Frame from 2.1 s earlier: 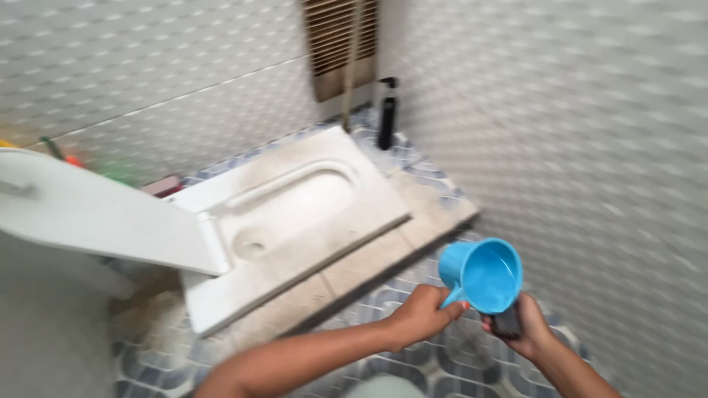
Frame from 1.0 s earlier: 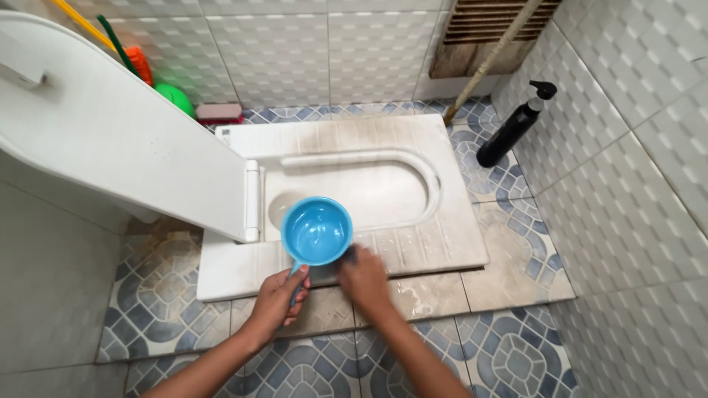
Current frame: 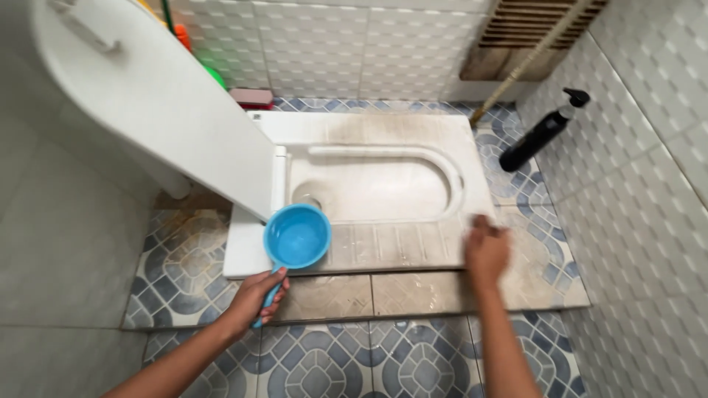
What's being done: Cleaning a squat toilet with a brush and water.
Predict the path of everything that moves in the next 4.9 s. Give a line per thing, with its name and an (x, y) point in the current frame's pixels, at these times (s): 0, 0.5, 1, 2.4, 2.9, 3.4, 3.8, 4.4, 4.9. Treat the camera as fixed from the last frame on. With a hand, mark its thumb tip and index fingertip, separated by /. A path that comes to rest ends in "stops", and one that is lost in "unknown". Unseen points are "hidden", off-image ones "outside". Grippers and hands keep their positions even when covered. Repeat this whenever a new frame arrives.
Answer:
blue plastic water dipper: (298, 237) (310, 235) (308, 232) (471, 207) (491, 203) (424, 201) (390, 234) (413, 246) (413, 246)
black scrub brush: (482, 233) (353, 250) (484, 240) (483, 247) (480, 252) (474, 254) (452, 253) (441, 235) (445, 233)
left hand: (280, 267)/(282, 286) (292, 266)/(294, 284) (291, 263)/(289, 281) (439, 234)/(429, 250) (460, 227)/(444, 239) (395, 226)/(388, 245) (362, 255)/(354, 275) (428, 222)/(426, 208) (421, 203)/(414, 201)
right hand: (472, 231)/(476, 220) (339, 255)/(347, 235) (470, 234)/(486, 221) (500, 242)/(477, 239) (497, 244)/(473, 246) (487, 242)/(465, 238) (464, 240)/(445, 231) (454, 222)/(439, 212) (459, 220)/(444, 209)

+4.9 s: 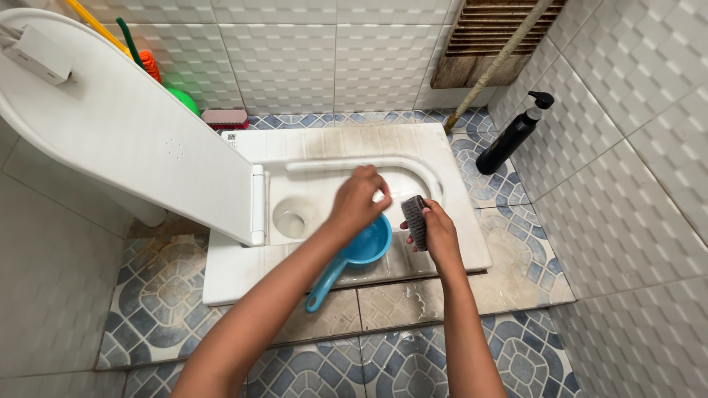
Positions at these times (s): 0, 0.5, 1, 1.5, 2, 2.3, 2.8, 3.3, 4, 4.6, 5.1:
blue plastic water dipper: (366, 241) (366, 241) (366, 241) (366, 241) (366, 241) (366, 241) (366, 241) (366, 241) (366, 241) (366, 241) (354, 230)
black scrub brush: (416, 222) (419, 220) (417, 223) (415, 223) (414, 224) (411, 224) (413, 225) (410, 225) (428, 238) (438, 241) (440, 245)
left hand: (388, 196)/(382, 195) (401, 211)/(400, 198) (391, 190)/(385, 190) (400, 206)/(400, 195) (358, 185)/(364, 159) (406, 210)/(405, 201) (374, 190)/(374, 178) (392, 204)/(389, 203) (352, 241)/(355, 241) (348, 209)/(353, 205) (341, 252)/(347, 277)
right hand: (427, 208)/(413, 200) (432, 207)/(417, 197) (428, 209)/(413, 203) (426, 210)/(412, 202) (426, 211)/(413, 203) (421, 209)/(408, 204) (424, 211)/(412, 204) (420, 212)/(408, 205) (440, 226)/(427, 220) (450, 229)/(436, 223) (452, 230)/(437, 226)

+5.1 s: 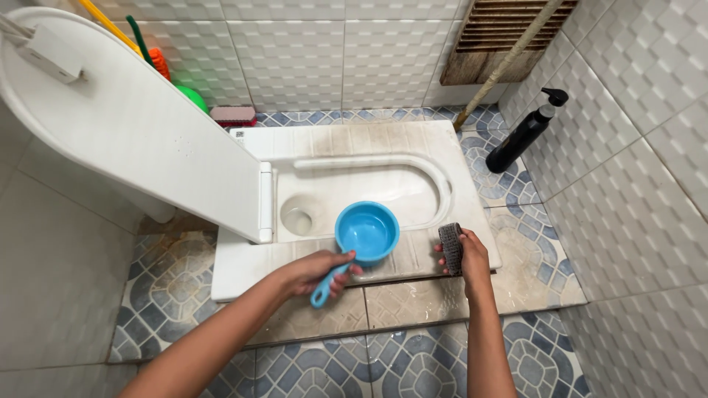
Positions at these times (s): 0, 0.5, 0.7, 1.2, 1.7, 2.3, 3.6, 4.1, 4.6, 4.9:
blue plastic water dipper: (367, 232) (364, 203) (367, 198) (337, 216) (270, 236) (293, 234) (277, 219) (281, 225) (304, 235) (317, 224)
black scrub brush: (451, 249) (451, 247) (451, 246) (476, 227) (342, 254) (361, 248) (480, 212) (327, 247) (437, 224) (357, 253)
left hand: (351, 252)/(356, 277) (364, 220)/(350, 225) (366, 214)/(353, 219) (323, 235)/(321, 252) (259, 260)/(259, 281) (284, 256)/(280, 278) (268, 242)/(268, 264) (275, 248)/(274, 269) (297, 255)/(295, 275) (313, 248)/(311, 270)
right hand: (464, 235)/(450, 230) (464, 234)/(449, 228) (466, 235)/(451, 229) (477, 224)/(479, 213) (340, 261)/(342, 242) (358, 237)/(367, 248) (464, 214)/(477, 198) (322, 262)/(326, 229) (430, 241)/(435, 210) (356, 270)/(357, 238)

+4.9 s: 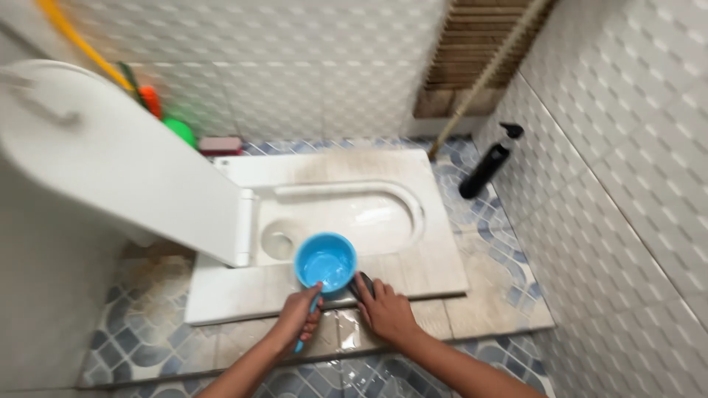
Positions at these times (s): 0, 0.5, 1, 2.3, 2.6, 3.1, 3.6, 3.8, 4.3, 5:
blue plastic water dipper: (325, 263) (347, 255) (384, 233) (405, 147) (415, 141) (420, 142) (390, 157) (388, 158) (364, 166) (307, 211)
black scrub brush: (363, 289) (440, 247) (452, 287) (438, 200) (435, 167) (434, 182) (438, 201) (441, 185) (385, 177) (416, 188)
left hand: (320, 285)/(318, 307) (342, 287)/(340, 300) (377, 261)/(376, 275) (409, 165)/(403, 177) (422, 162)/(413, 173) (425, 164)/(418, 176) (393, 178)/(395, 191) (392, 180)/(393, 193) (369, 189)/(373, 201) (302, 234)/(302, 247)
right hand: (362, 305)/(362, 274) (434, 260)/(443, 234) (445, 299)/(459, 272) (429, 212)/(439, 187) (413, 175)/(433, 156) (422, 189)/(436, 170) (431, 215)/(439, 189) (431, 196)/(441, 172) (382, 191)/(386, 172) (407, 196)/(415, 173)

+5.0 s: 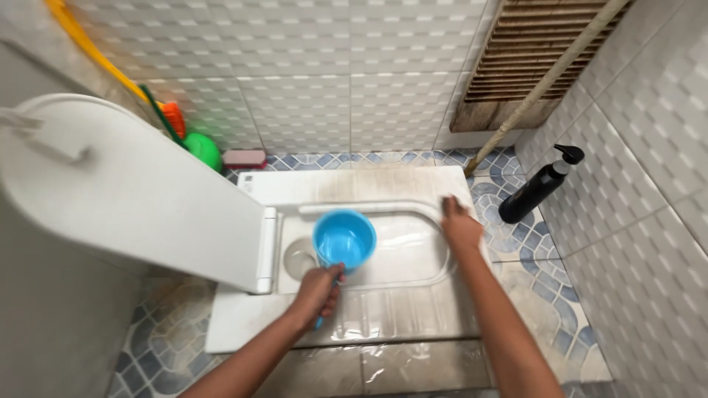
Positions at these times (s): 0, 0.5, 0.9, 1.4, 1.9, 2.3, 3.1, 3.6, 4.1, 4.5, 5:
blue plastic water dipper: (344, 240) (360, 264) (358, 270) (355, 272) (353, 267) (365, 268) (364, 271) stops
black scrub brush: (452, 210) (420, 276) (465, 275) (408, 293) (498, 256) (403, 298) (412, 299) (490, 277) (395, 312) (501, 277) (390, 312)
left hand: (338, 264)/(338, 277) (357, 290)/(355, 301) (357, 294)/(355, 308) (346, 295)/(344, 309) (344, 293)/(342, 310) (357, 292)/(352, 311) (355, 292)/(349, 311) (352, 295)/(344, 314) stops
right hand: (443, 218)/(452, 194) (411, 289)/(418, 259) (461, 289)/(464, 260) (406, 307)/(406, 280) (484, 270)/(488, 243) (402, 314)/(400, 283) (407, 315)/(408, 284) (480, 290)/(487, 263) (392, 330)/(390, 297) (487, 289)/(495, 262) (387, 332)/(382, 301)

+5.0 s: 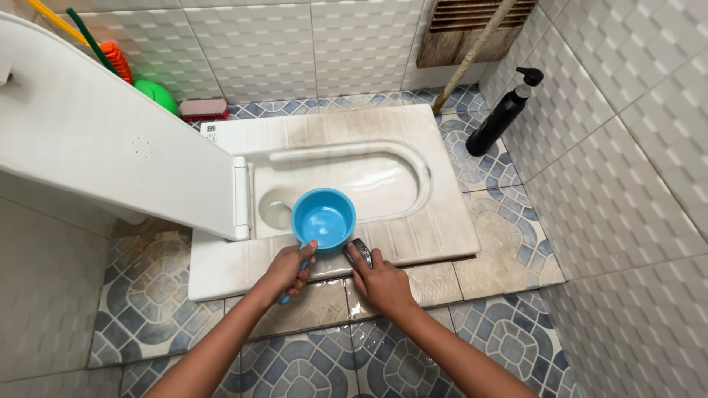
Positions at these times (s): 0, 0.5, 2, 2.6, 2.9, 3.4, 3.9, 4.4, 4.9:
black scrub brush: (357, 254) (463, 210) (402, 240) (382, 247) (401, 237) (420, 245) (463, 228) (370, 248) (467, 216)
right hand: (355, 273)/(349, 244) (452, 220)/(460, 196) (398, 256)/(397, 227) (379, 265)/(377, 235) (398, 252)/(396, 223) (412, 257)/(417, 229) (450, 236)/(457, 214) (369, 261)/(366, 231) (453, 225)/(461, 202)

